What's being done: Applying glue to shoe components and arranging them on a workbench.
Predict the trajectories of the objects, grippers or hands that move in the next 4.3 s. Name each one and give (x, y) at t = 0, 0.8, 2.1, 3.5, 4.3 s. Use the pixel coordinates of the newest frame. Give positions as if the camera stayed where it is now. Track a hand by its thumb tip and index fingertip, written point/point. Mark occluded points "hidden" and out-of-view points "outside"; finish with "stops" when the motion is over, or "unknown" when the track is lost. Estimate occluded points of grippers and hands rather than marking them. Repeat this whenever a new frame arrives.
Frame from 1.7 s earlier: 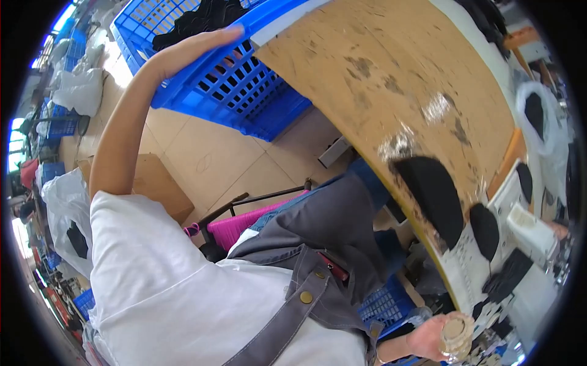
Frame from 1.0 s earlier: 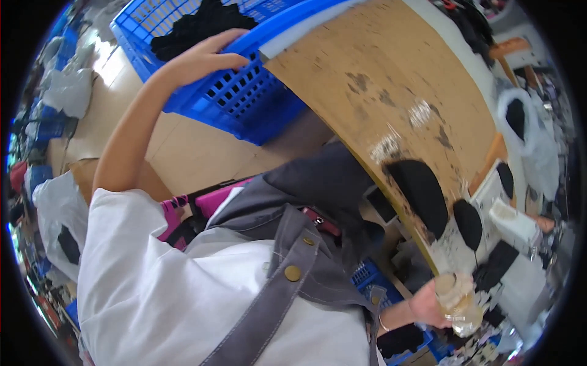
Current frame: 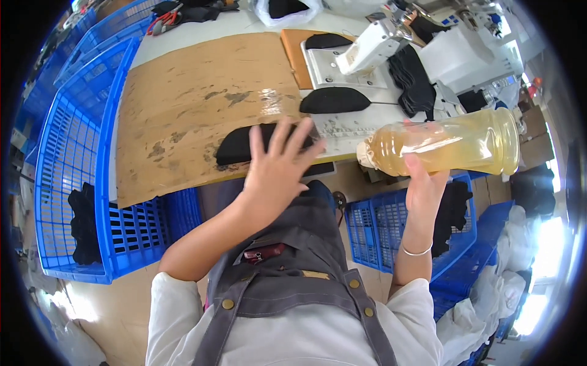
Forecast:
clear bottle of yellow glue: (440, 146) (303, 67) (315, 64) (303, 83) (411, 162)
black half-moon shoe piece: (248, 145) (248, 145) (248, 145) hidden (292, 136)
left hand: (305, 187)/(324, 144) (229, 171)/(226, 158) (224, 177)/(223, 165) (223, 171)/(221, 162) (281, 160)/(277, 136)
right hand: (405, 155)/(428, 124) (247, 114)/(286, 53) (276, 86)/(311, 45) (227, 156)/(244, 100) (434, 168)/(413, 139)

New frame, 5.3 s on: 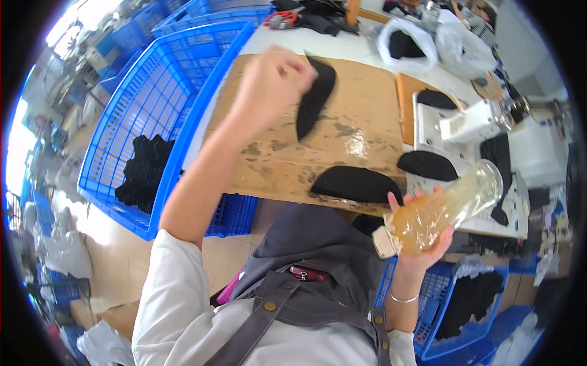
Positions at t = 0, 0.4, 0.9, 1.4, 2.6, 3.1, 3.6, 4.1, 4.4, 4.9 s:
clear bottle of yellow glue: (440, 210) (452, 223) (462, 233) (461, 231) (461, 234) (460, 236) (460, 235) (460, 230) (460, 192) (395, 121)
black half-moon shoe piece: (316, 96) (264, 67) (272, 61) (264, 58) (260, 62) stops
left hand: (309, 76)/(300, 74) (256, 65)/(252, 65) (266, 67)/(265, 62) (259, 68)/(255, 66) (242, 74)/(237, 64) (245, 88)/(245, 79) (248, 85)/(245, 75) (277, 123)/(279, 112) (298, 172)/(310, 151) (300, 203)/(310, 189)
right hand: (454, 230)/(438, 184) (467, 250)/(451, 193) (471, 261)/(462, 204) (472, 259)/(461, 201) (471, 262)/(460, 204) (470, 264)/(459, 206) (468, 264)/(457, 204) (474, 258)/(461, 200) (454, 205)/(460, 157) (316, 181)/(351, 120)

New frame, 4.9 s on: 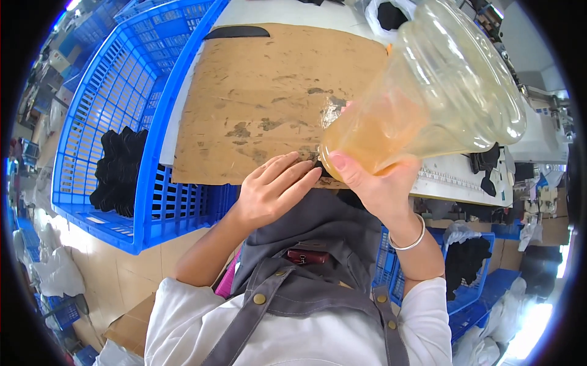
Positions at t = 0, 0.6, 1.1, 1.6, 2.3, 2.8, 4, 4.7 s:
clear bottle of yellow glue: (422, 101) (460, 145) (443, 129) (488, 177) (458, 219) (444, 195) (448, 195) (457, 195)
black half-moon shoe piece: (358, 161) (358, 161) (358, 161) (358, 161) (389, 170) (390, 169) (190, 1) (216, 20)
left hand: (301, 184)/(315, 170) (303, 183)/(315, 171) (297, 183)/(314, 171) (300, 179)/(312, 166) (385, 184)/(397, 164) (387, 167)/(383, 160) outside (248, 17)/(248, 17)
right hand: (332, 163)/(371, 95) (400, 163)/(428, 136) (352, 166)/(398, 115) (444, 182)/(477, 170) (476, 228)/(460, 195) (465, 203)/(447, 172) (470, 202)/(450, 169) (478, 203)/(462, 169)

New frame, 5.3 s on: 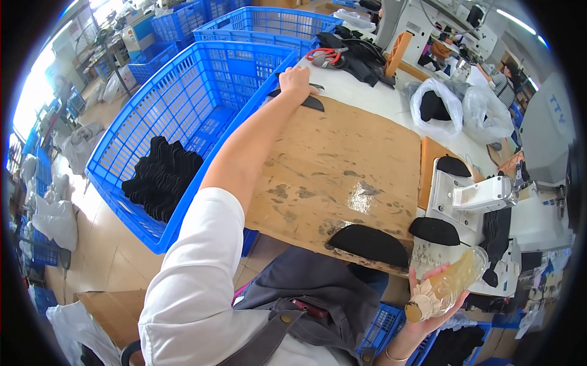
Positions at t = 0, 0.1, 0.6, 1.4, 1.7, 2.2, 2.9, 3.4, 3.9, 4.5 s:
clear bottle of yellow glue: (448, 285) (448, 285) (446, 290) (427, 244) (440, 234) (422, 220) (481, 277) (430, 217) (480, 307) (456, 307)
black half-moon shoe piece: (371, 243) (371, 243) (371, 243) (371, 243) (371, 243) (371, 243) (371, 243) (371, 243) (371, 243) (387, 245)
left hand: (317, 94)/(305, 80) (318, 95)/(302, 77) (325, 71)/(313, 70) (319, 246)/(330, 239) (321, 244)/(332, 237) (323, 246)/(332, 238) (327, 240)/(330, 236) (327, 240)/(329, 238) (333, 247)/(333, 233) (387, 262)/(406, 238)
right hand: (466, 293)/(453, 263) (466, 293)/(452, 263) (465, 299)/(458, 269) (464, 242)/(437, 218) (420, 241)/(440, 208) (352, 241)/(387, 205) (444, 264)/(479, 249) (347, 244)/(374, 212) (458, 290)/(488, 283) (453, 319)/(464, 284)

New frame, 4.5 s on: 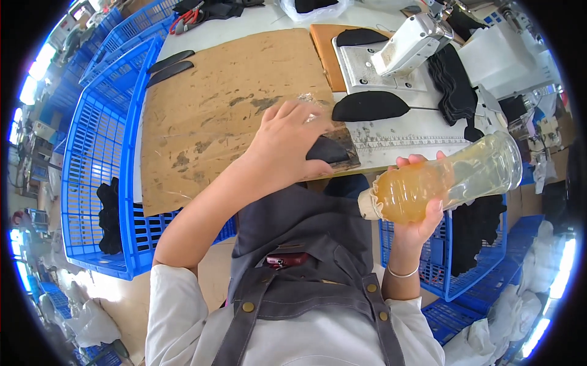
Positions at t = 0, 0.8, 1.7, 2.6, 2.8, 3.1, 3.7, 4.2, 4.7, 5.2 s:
clear bottle of yellow glue: (440, 183) (396, 149) (421, 167) (284, 81) (321, 82) (418, 119) (393, 127) (457, 181) (412, 166) (395, 151)
black half-moon shoe piece: (323, 149) (141, 50) (176, 83) (167, 87) stops
black half-moon shoe piece: hidden (276, 159) (276, 159) (276, 159) (276, 159) (276, 159) (276, 159) (321, 153) (323, 150) (146, 70)
left hand: (323, 166)/(328, 129) (143, 62)/(138, 65) (180, 101)/(168, 78) (242, 185)/(241, 175) (245, 183)/(243, 175) (243, 185)/(241, 177) (243, 178)/(240, 175) (312, 179)/(309, 147) (312, 153)/(306, 145) (149, 84)/(143, 87)
right hand: (443, 201)/(438, 151) (424, 171)/(385, 122) (451, 201)/(414, 130) (227, 168)/(243, 114) (260, 154)/(275, 111) (368, 151)/(402, 114) (312, 173)/(328, 140) (464, 194)/(458, 151) (433, 183)/(398, 136) (418, 164)/(382, 123)

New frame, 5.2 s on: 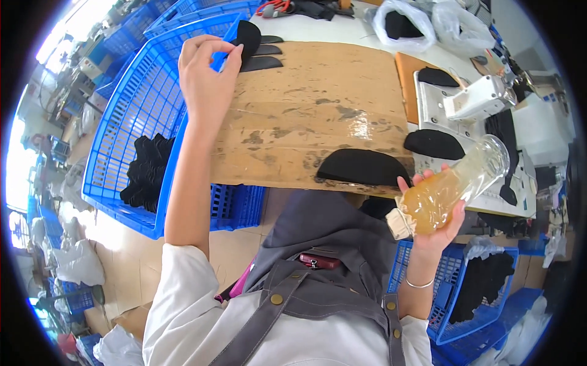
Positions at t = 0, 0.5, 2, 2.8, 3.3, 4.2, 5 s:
clear bottle of yellow glue: (449, 189) (457, 197) (473, 139) (500, 203) (480, 220) (457, 197) (465, 203)
black half-moon shoe piece: (247, 39) (262, 81) (252, 83) stops
black half-moon shoe piece: (363, 167) (363, 167) (363, 167) (363, 167) (389, 171) (216, 77) (259, 104)
left hand: (246, 54)/(238, 55) (261, 88)/(255, 85) (308, 180)/(314, 172) (318, 174)/(314, 169) (380, 184)/(381, 169) (254, 97)/(247, 96) (260, 119)/(248, 111)
right hand: (465, 205)/(445, 163) (474, 217)/(454, 167) (416, 163)/(455, 140) (454, 193)/(486, 181) (481, 231)/(482, 196) (478, 217)/(456, 166) (484, 231)/(468, 172)

